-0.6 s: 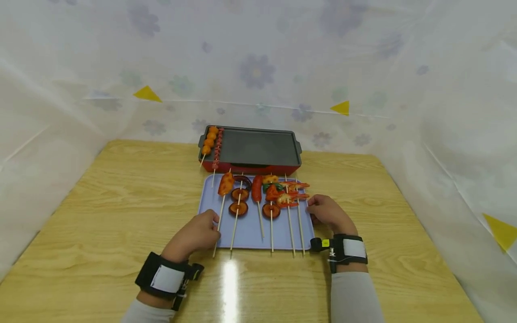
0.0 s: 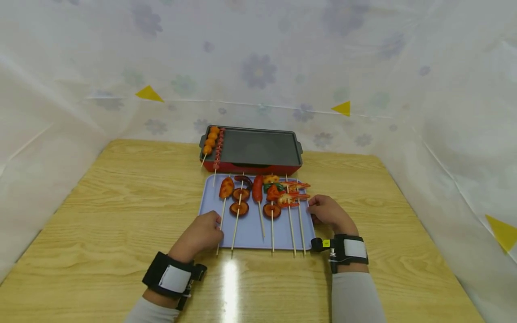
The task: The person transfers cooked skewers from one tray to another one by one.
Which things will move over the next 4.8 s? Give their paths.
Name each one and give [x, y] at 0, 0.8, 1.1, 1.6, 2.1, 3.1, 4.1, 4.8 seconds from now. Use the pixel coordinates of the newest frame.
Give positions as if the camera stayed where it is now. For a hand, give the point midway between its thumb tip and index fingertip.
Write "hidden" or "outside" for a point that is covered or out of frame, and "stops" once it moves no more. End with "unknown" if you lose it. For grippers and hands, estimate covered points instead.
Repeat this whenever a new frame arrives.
left hand: [220, 232] [225, 224] [227, 197] [220, 192] [217, 183] [219, 175] [220, 180] [215, 176]

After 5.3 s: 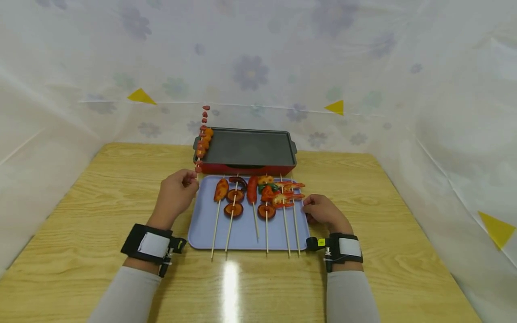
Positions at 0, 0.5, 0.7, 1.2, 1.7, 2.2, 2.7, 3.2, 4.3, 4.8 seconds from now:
skewer of small red meat pieces: [201, 144] [200, 151] [205, 160] [206, 167] [208, 185] [205, 197] [203, 202] [207, 203] stops
left hand: [199, 179] [197, 189] [198, 198] [199, 207] [200, 224] [197, 238] [197, 242] [198, 242] [202, 244] [201, 226]

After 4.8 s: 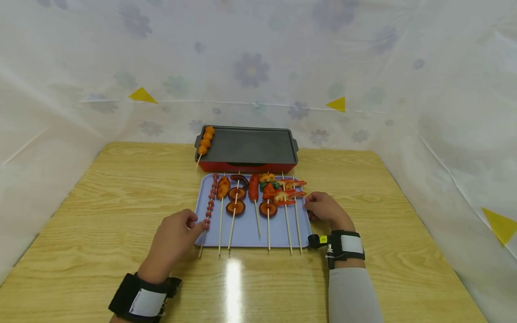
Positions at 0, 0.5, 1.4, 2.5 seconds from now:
left hand: [203, 224] [206, 211] [216, 185] [201, 155]

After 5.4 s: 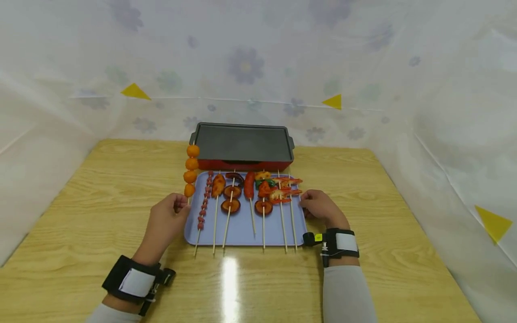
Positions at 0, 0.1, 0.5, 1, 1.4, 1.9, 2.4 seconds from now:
skewer of four orange balls: [191, 170] [191, 177] [196, 187] [198, 191] stops
left hand: [189, 205] [189, 210] [191, 218] stops

